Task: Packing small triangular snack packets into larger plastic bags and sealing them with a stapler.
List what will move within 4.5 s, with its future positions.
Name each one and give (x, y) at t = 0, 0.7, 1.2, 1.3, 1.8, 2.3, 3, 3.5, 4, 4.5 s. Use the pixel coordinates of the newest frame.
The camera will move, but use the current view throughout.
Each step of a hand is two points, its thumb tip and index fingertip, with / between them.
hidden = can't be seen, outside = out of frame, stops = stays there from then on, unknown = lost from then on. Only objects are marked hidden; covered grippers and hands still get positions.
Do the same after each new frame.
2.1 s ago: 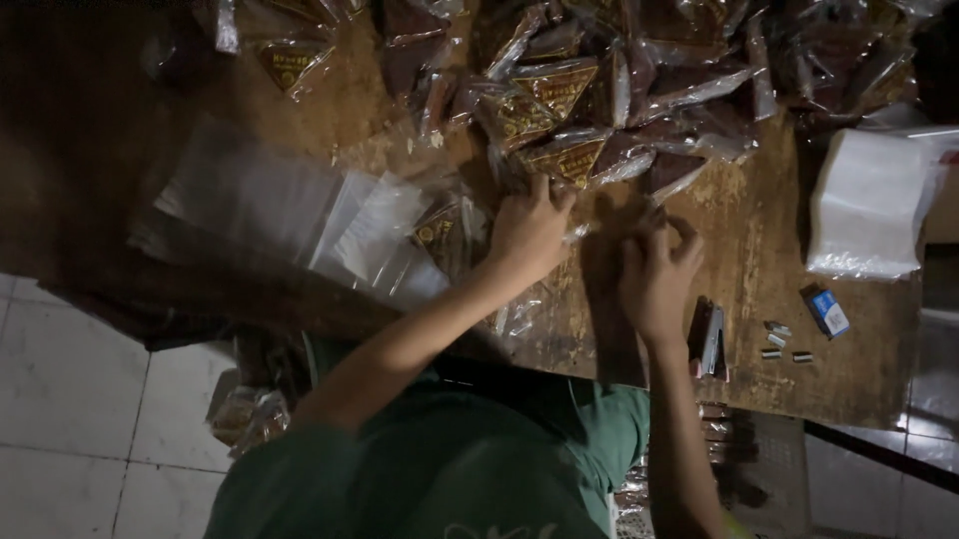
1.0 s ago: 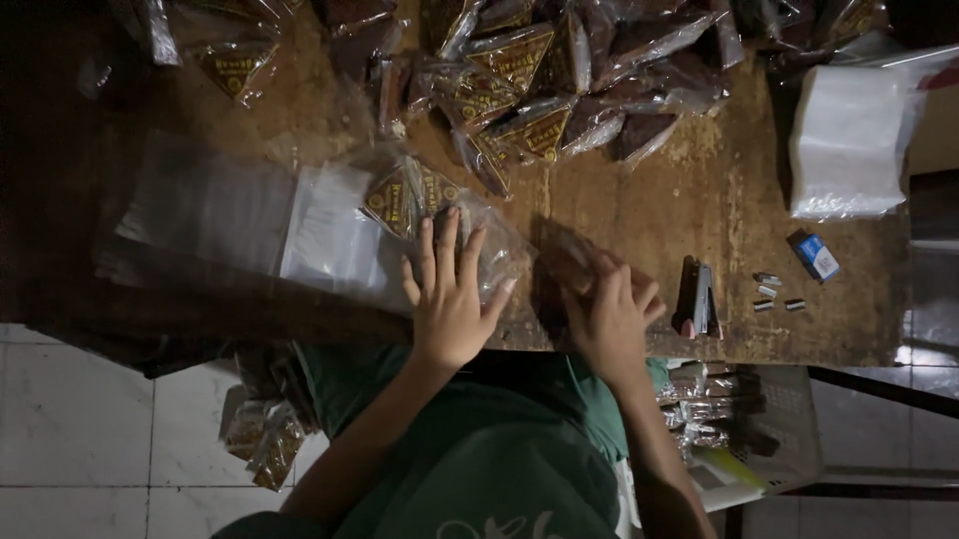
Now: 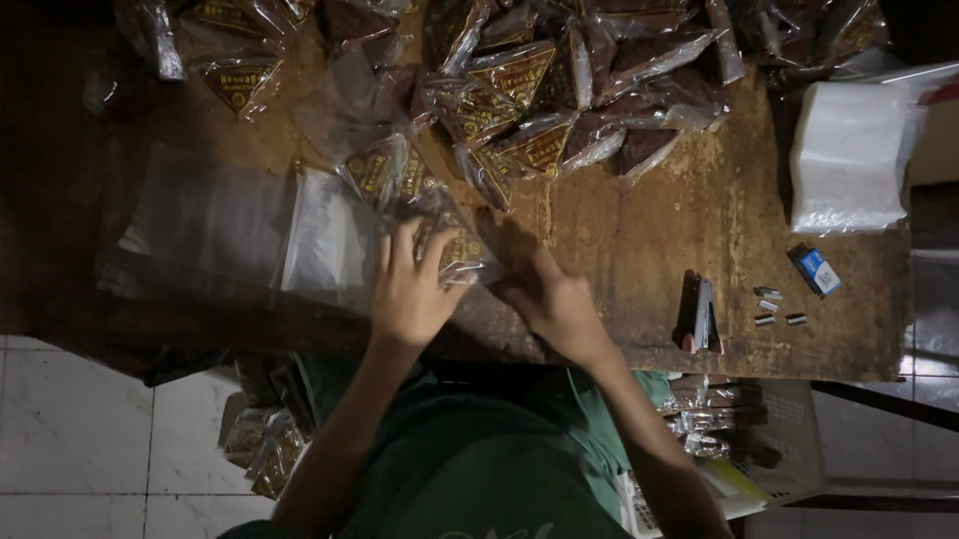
clear plastic bag of snack packets: (420, 210) (414, 192) (433, 207) (430, 206) (448, 241) (454, 234) (578, 326) (615, 352) (589, 364) (599, 373)
triangular snack packet with gold label: (535, 145) (550, 142) (575, 239) (592, 226) (507, 322) (522, 285) hidden hidden hidden hidden
triangular brown snack packet: (482, 177) (495, 170) (563, 253) (588, 237) (505, 331) hidden hidden hidden hidden hidden
left hand: (460, 276)/(451, 233) (521, 222)/(497, 192) (543, 259)/(539, 237) (528, 295)/(519, 250) (492, 322)/(493, 315) (543, 333)/(539, 326) (569, 355)/(610, 268) (586, 360)/(595, 318) (573, 371)/(556, 331) (609, 383)/(574, 374)
right hand: (505, 291)/(509, 268) (553, 197)/(545, 151) (581, 219)/(570, 221) (570, 240)/(601, 216) (503, 336)/(493, 298) (539, 326)/(532, 296) (655, 357)/(611, 326) (726, 397)/(729, 377) (661, 336)/(657, 360) (639, 372)/(643, 349)

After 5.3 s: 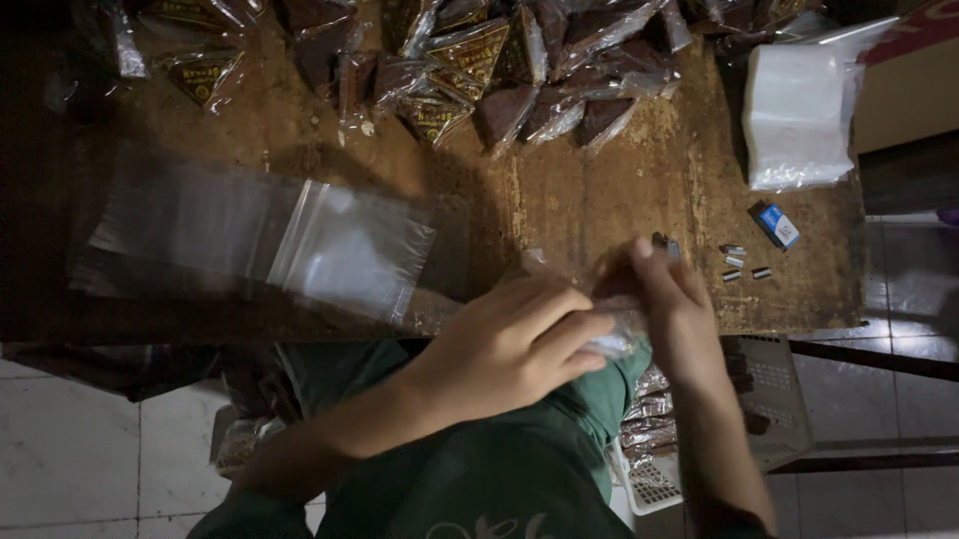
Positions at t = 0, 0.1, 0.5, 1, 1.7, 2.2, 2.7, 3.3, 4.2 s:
small metal stapler: (667, 247) (662, 252) (665, 265) (677, 301) (608, 210) (563, 235) stops
clear plastic bag of snack packets: (599, 317) (598, 324) (581, 312) (541, 292) (355, 302) hidden hidden hidden hidden
left hand: (603, 353)/(601, 325) (607, 354)/(590, 340) (584, 313)/(580, 326) (601, 334)/(593, 324) (438, 355)/(304, 300) (365, 345)/(338, 297) (337, 284)/(335, 279) (372, 303)/(345, 277) (416, 237)/(388, 206)
right hand: (626, 254)/(605, 283) (634, 254)/(648, 254) (701, 241)/(655, 228) (748, 325)/(662, 306) (597, 211)/(609, 214) (557, 230)/(581, 227) stops

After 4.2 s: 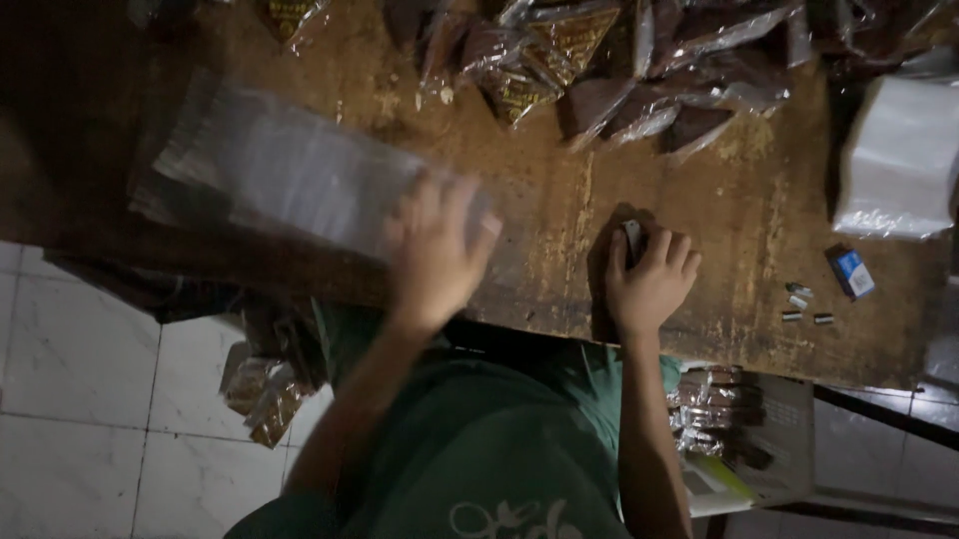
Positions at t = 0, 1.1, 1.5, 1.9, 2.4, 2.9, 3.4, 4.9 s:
small metal stapler: (634, 240) (671, 238) stops
clear plastic bag: (330, 183) (353, 186) (354, 178) (350, 185) (335, 186) (350, 178) (352, 176) (345, 180)
triangular brown snack packet: hidden hidden hidden (641, 83) (658, 247) (593, 211) (613, 213) (506, 243)
triangular brown snack packet: hidden hidden hidden (563, 130) (565, 144) (581, 222) (604, 223) (499, 252)
left hand: (482, 214)/(458, 177) (507, 277)/(498, 223) (497, 288)/(508, 246) (516, 254)/(512, 235) (547, 159)/(557, 133) (513, 254)/(499, 255) (513, 250)/(491, 254) (494, 283)/(498, 282)
right hand: (619, 233)/(644, 229) outside (630, 17)/outside (598, 109)/(627, 81) (619, 247)/(646, 242) (560, 235)/(584, 191) (571, 229)/(607, 205) (508, 239)/(517, 229)

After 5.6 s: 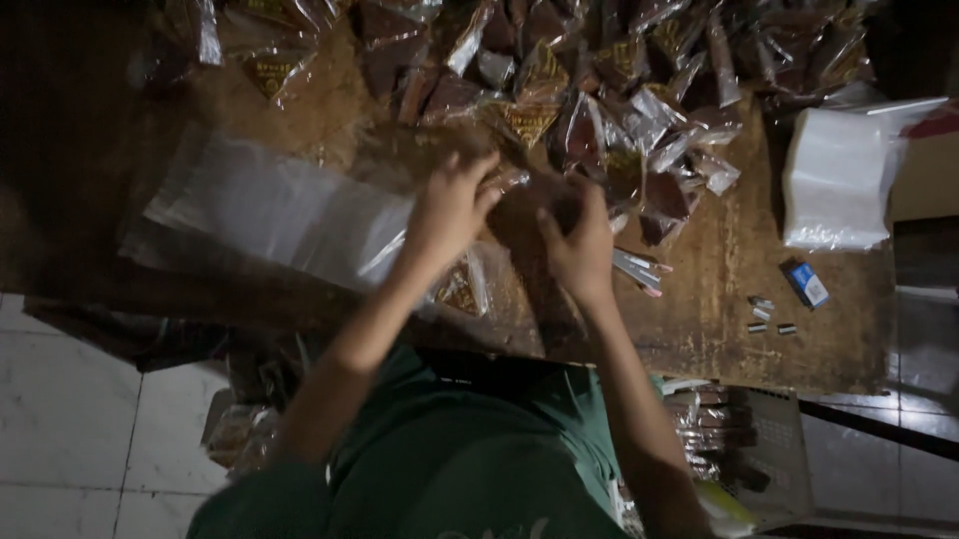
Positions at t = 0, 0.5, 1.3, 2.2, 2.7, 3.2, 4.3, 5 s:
clear plastic bag: (322, 225) (330, 224) (347, 231) (447, 236) (459, 238) (457, 244) (468, 237) (464, 233)
triangular snack packet with gold label: (494, 172) (530, 254) (488, 303) (469, 228) hidden hidden hidden hidden
triangular brown snack packet: hidden (621, 173) (621, 173) (621, 173) (621, 173) (648, 175) (543, 315) (578, 302)
left hand: (500, 199)/(508, 159) (497, 295)/(478, 240) (508, 347)/(507, 267) (484, 264)/(473, 270) (510, 254)/(498, 230) (597, 173)/(576, 138) (486, 306)/(484, 292) (497, 311)/(474, 304)
right hand: (541, 215)/(560, 184) (531, 292)/(559, 257) (511, 314)/(506, 276) (521, 296)/(523, 288) (531, 280)/(524, 272) (626, 172)/(651, 156) (542, 337)/(538, 299) (542, 303)/(592, 282)

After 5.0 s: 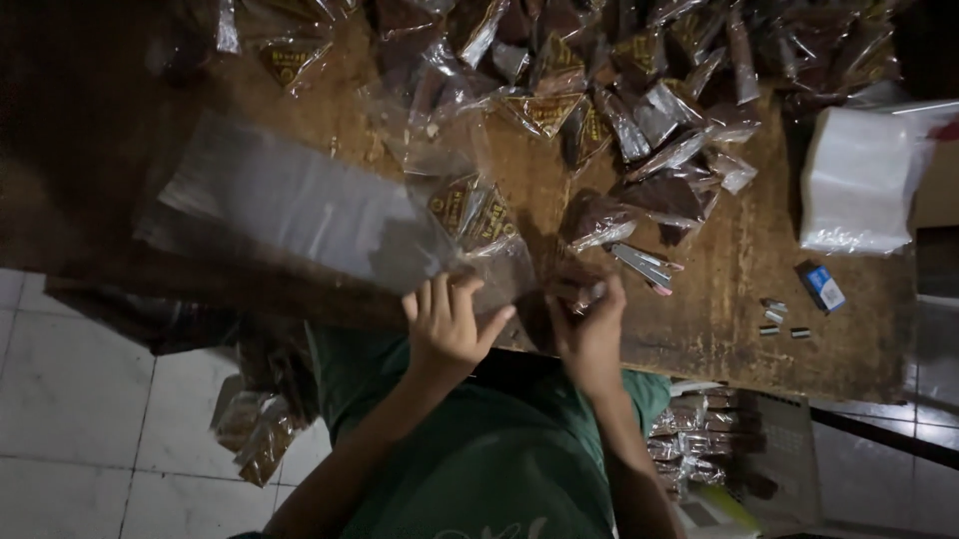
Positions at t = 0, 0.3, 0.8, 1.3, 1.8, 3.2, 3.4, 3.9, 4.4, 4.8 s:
clear plastic bag: (469, 222) (475, 225) (477, 225) (473, 219) (464, 222) (448, 204) (437, 180) (443, 180) (443, 180) (451, 192)
triangular brown snack packet: (581, 295) (525, 333) (514, 266) hidden hidden hidden hidden hidden hidden hidden
triangular brown snack packet: (599, 222) (599, 222) (599, 222) (599, 222) (636, 211) (482, 263) hidden hidden hidden hidden
triangular snack packet with gold label: (586, 136) (586, 136) (586, 136) (586, 136) (585, 135) (472, 241) hidden hidden hidden hidden
triangular brown snack packet: (667, 198) (667, 198) (667, 198) (667, 198) (667, 198) (667, 198) (667, 198) (681, 176) (623, 222) (616, 245)
triangular snack packet with gold label: hidden hidden hidden hidden hidden (545, 121) (545, 121) (569, 109) (557, 203) (597, 252)
left hand: (500, 300)/(477, 293) (494, 299)/(496, 295) (521, 311)/(517, 313) (513, 262)/(512, 232) (583, 162)/(581, 146) (472, 278)/(467, 264) (481, 256)/(462, 253) (560, 139)/(562, 114) (513, 229)/(526, 225) (547, 301)/(541, 283)
right hand: (545, 296)/(596, 275) (531, 341)/(523, 312) (526, 294)/(531, 274) (562, 250)/(567, 265) (602, 219)/(623, 205) (504, 289)/(504, 272) (562, 255)/(586, 237) (655, 174)/(674, 171) (665, 191)/(613, 201) (622, 216)/(672, 192)

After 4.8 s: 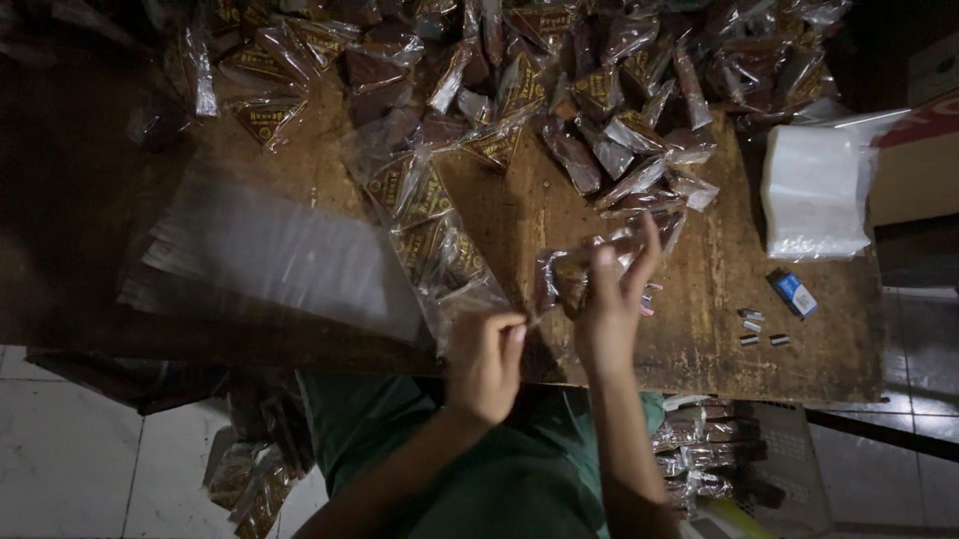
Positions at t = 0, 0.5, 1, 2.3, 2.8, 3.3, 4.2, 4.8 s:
clear plastic bag: (427, 232) (430, 246) (446, 256) (572, 325) (572, 336) (539, 344) (584, 355) (558, 326)
triangular brown snack packet: (587, 273) (486, 376) (505, 306) hidden hidden hidden hidden hidden
triangular snack packet with gold label: (569, 281) (483, 380) (494, 299) hidden hidden hidden hidden hidden
left hand: (526, 333)/(519, 315) (464, 337)/(464, 332) (513, 350)/(496, 346) (551, 361)/(568, 307) (533, 341)/(530, 329) (549, 364)/(522, 343) (608, 366)/(597, 318) (577, 334)/(553, 348)
right hand: (588, 246)/(634, 218) (493, 391)/(482, 338) (506, 310)/(525, 302) (754, 351)/(764, 276) (622, 339)/(639, 349) (558, 356)/(583, 295) (585, 333)/(578, 353) (616, 286)/(605, 277)

